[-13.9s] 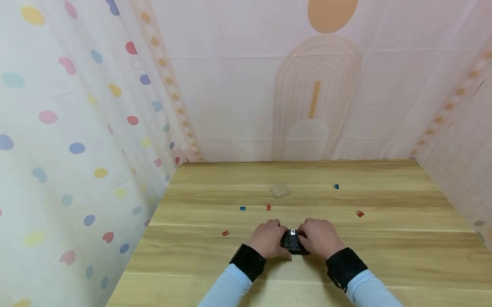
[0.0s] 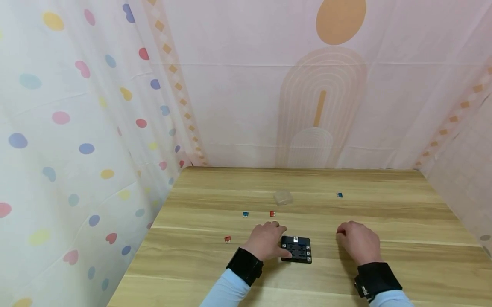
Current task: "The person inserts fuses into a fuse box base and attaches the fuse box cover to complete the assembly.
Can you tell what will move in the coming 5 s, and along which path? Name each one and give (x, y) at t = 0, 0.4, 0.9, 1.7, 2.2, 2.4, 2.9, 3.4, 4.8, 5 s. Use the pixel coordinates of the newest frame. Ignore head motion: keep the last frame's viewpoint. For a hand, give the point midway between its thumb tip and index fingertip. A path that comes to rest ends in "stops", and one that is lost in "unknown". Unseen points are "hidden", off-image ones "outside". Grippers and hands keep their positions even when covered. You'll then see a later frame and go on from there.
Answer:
red blade fuse: (340, 231) (334, 234) (327, 237) (313, 241) (306, 245) (305, 245) (302, 246) stops
left hand: (276, 242) (277, 243) (280, 248) (280, 251) stops
right hand: (326, 233) (320, 236) (313, 239) (299, 242) (292, 246) stops

